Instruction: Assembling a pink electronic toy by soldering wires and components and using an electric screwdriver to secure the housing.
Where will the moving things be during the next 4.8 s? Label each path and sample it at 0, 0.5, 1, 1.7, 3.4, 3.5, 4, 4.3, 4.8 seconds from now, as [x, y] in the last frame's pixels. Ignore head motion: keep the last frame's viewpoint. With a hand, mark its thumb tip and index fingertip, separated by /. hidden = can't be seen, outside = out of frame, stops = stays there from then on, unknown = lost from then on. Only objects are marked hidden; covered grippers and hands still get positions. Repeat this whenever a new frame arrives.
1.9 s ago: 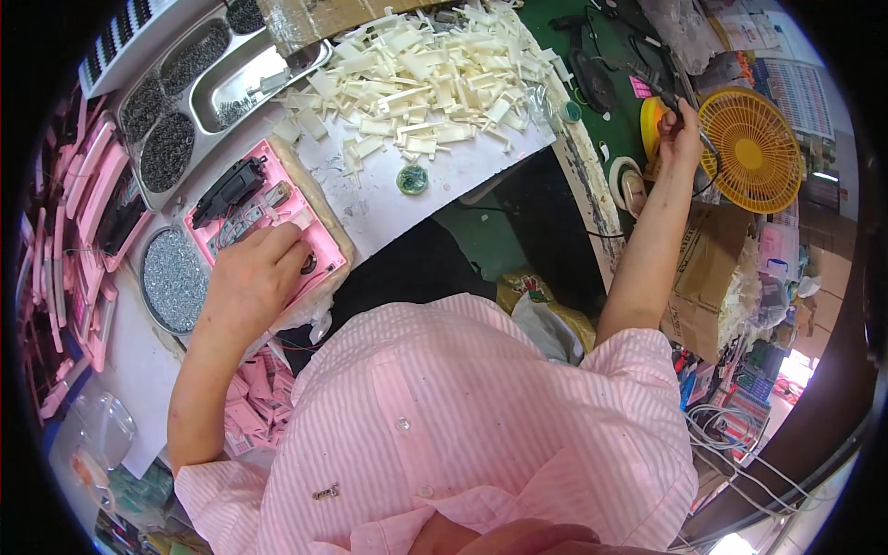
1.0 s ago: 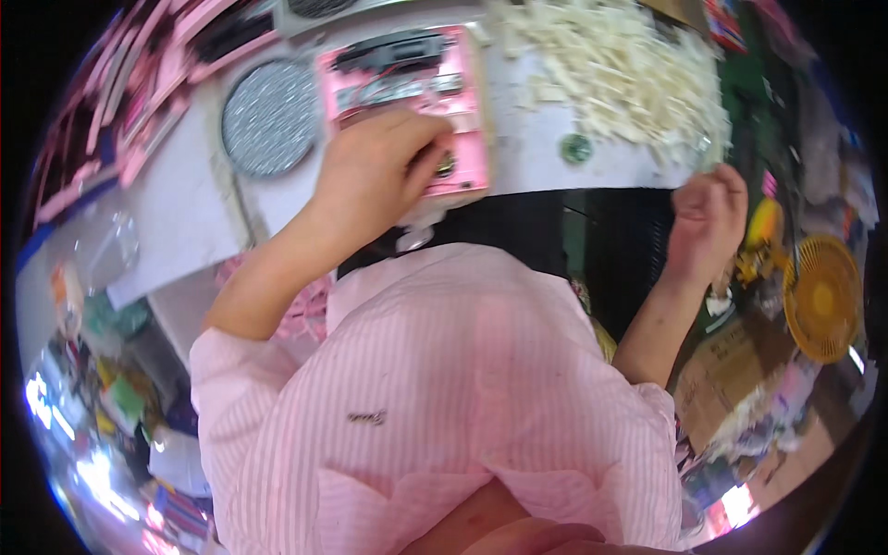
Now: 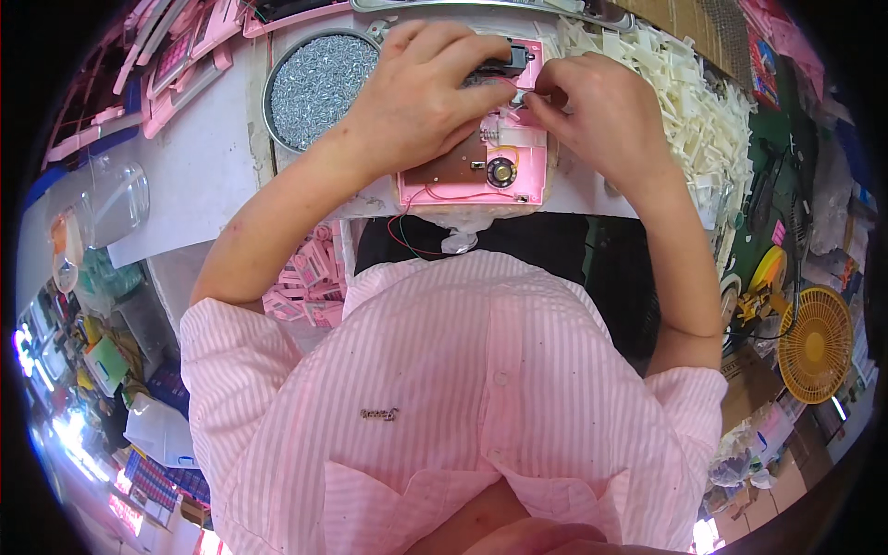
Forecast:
left hand: [480, 107]/[493, 94] [485, 116]/[496, 102] [489, 111]/[506, 99] [492, 109]/[504, 101] [438, 183]/[499, 121] [441, 182]/[499, 123] [451, 83]/[433, 54] [455, 77]/[439, 66] [481, 163]/[521, 108]
right hand: [537, 98]/[550, 93] [537, 103]/[543, 90] [558, 88]/[560, 83] [558, 99]/[564, 97] [776, 41]/[781, 37] unknown

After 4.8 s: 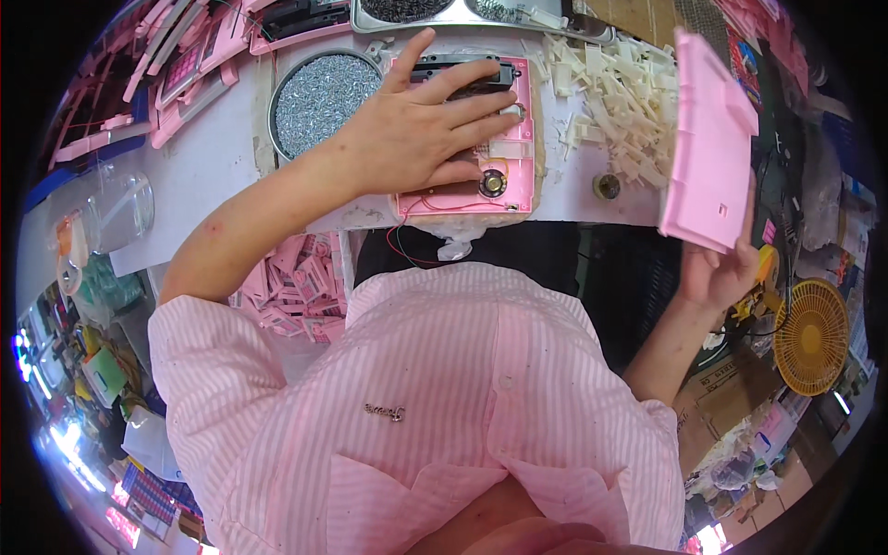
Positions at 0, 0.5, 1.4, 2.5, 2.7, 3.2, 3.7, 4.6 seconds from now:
pink plastic back cover: [710, 146] [500, 124] [458, 135] [463, 128] stops
gray electric screwdriver: hidden hidden hidden [741, 189] [728, 181] [736, 202] [712, 237] [735, 226]
left hand: [474, 175]/[512, 121] [463, 151]/[430, 66] [363, 149]/[362, 130] [473, 189]/[475, 172] [475, 191]/[469, 175] [496, 198]/[486, 184] [499, 177]/[463, 186] [510, 192]/[516, 177]
right hand: [743, 247]/[743, 171] [550, 190]/[580, 130] [534, 180]/[515, 121] [777, 276]/[774, 96] [735, 250]/[704, 79] [759, 274]/[750, 126] [598, 215]/[613, 167] [668, 227]/[668, 142]

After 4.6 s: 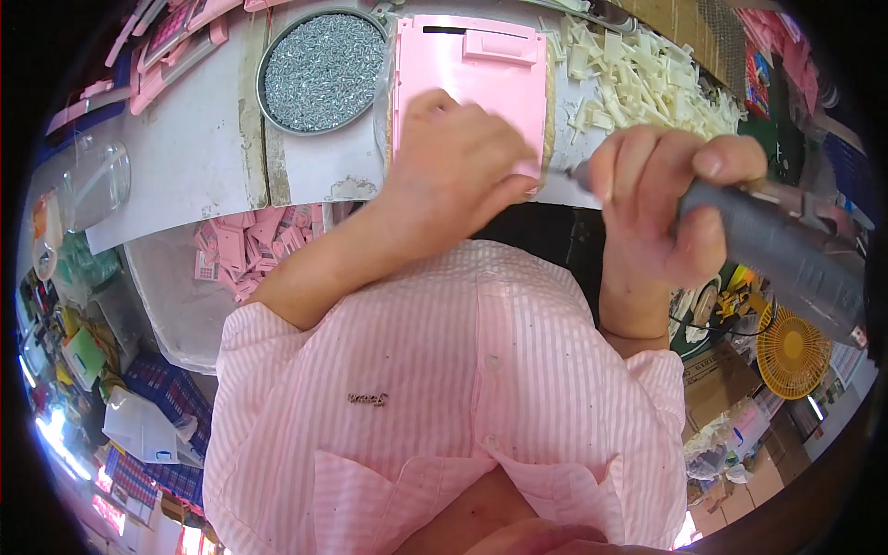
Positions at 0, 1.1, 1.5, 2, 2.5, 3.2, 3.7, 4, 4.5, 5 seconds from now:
gray electric screwdriver: [742, 233] [753, 193] [780, 119] outside [731, 33] outside outside outside outside outside
left hand: [516, 172]/[526, 157] [501, 167]/[511, 155] [392, 54]/[372, 37] [317, 54]/[308, 60] [414, 106]/[416, 93] [442, 127]/[428, 118] [400, 129]/[384, 127] [405, 132]/[389, 126] [408, 118]/[388, 111] [405, 100]/[396, 91]
right hand: [704, 238]/[710, 151] [759, 252]/[761, 135] [739, 89]/[733, 27] outside unknown

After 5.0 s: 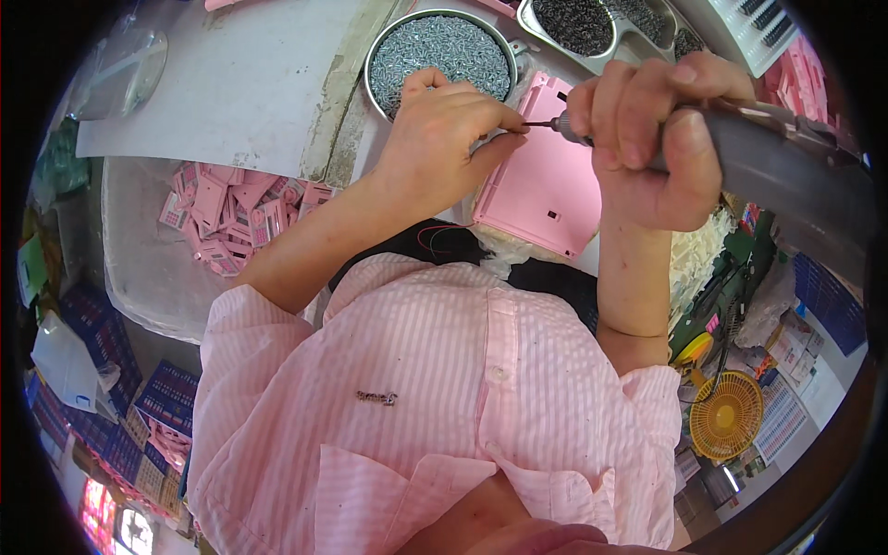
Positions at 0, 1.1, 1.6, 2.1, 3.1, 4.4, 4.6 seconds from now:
gray electric screwdriver: [742, 155] [680, 138] [732, 237] [638, 279] [809, 268] hidden hidden
pink toy housing with circuit board: hidden hidden hidden hidden hidden [660, 101] [597, 179]
left hand: [516, 145]/[513, 133] [450, 75]/[435, 70] [509, 172]/[512, 159] [469, 98]/[484, 84] [204, 150]/[196, 129] [577, 197]/[577, 123] [497, 229]/[530, 182]
right hand: [696, 137]/[685, 59] [557, 105]/[572, 93] [687, 202]/[676, 149] [492, 239]/[524, 222] [793, 250]/[802, 188] [657, 159]/[644, 120] [663, 178]/[623, 174]

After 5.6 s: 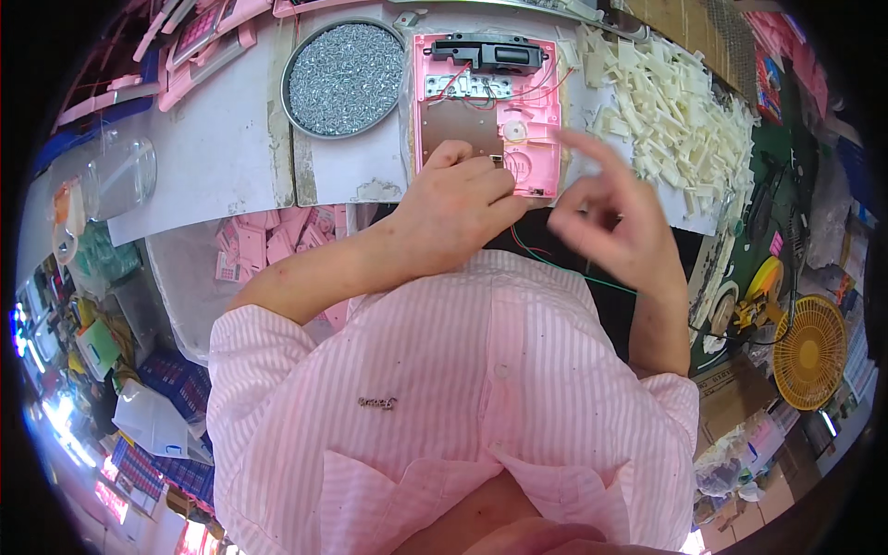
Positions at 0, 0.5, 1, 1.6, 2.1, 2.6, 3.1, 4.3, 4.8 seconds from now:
left hand: [501, 221]/[517, 206] [453, 213]/[455, 202] [410, 216]/[399, 220] [394, 219]/[386, 227] [402, 226]/[394, 232] [433, 216]/[428, 196] [431, 216]/[429, 204] [427, 207]/[433, 193] [424, 210]/[430, 193]
right hand: [558, 223]/[559, 142] [504, 220]/[498, 184] [492, 203]/[494, 177] [521, 207]/[516, 182] [452, 225]/[435, 190] [446, 220]/[454, 206] unknown

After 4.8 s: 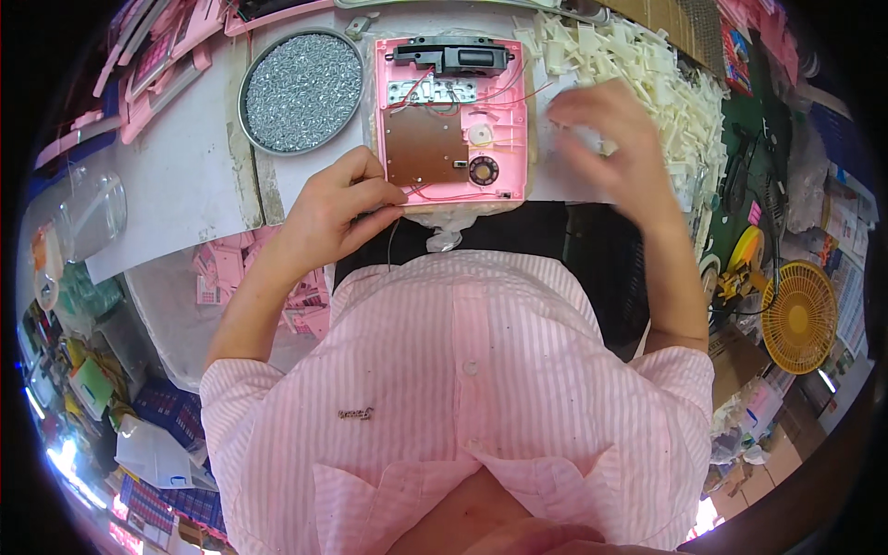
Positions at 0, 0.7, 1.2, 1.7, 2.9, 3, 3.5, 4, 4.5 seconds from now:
small white plastic latch: hidden [593, 80] [671, 47] [635, 122] [610, 132] [574, 136] [501, 135] [505, 139] [496, 135]
left hand: [393, 215]/[398, 198] [438, 65]/[434, 46] outside outside [483, 149]/[484, 142] [479, 160]/[482, 148] [454, 183]/[452, 141] [475, 187]/[496, 157] [475, 187]/[493, 170]
right hand: [566, 147]/[557, 120] [593, 84]/[594, 66] [673, 51]/[672, 37] [625, 130]/[623, 97] [614, 152]/[604, 122] [580, 156]/[586, 124] [525, 145]/[523, 119] [543, 150]/[536, 122] [714, 104]/[717, 95]

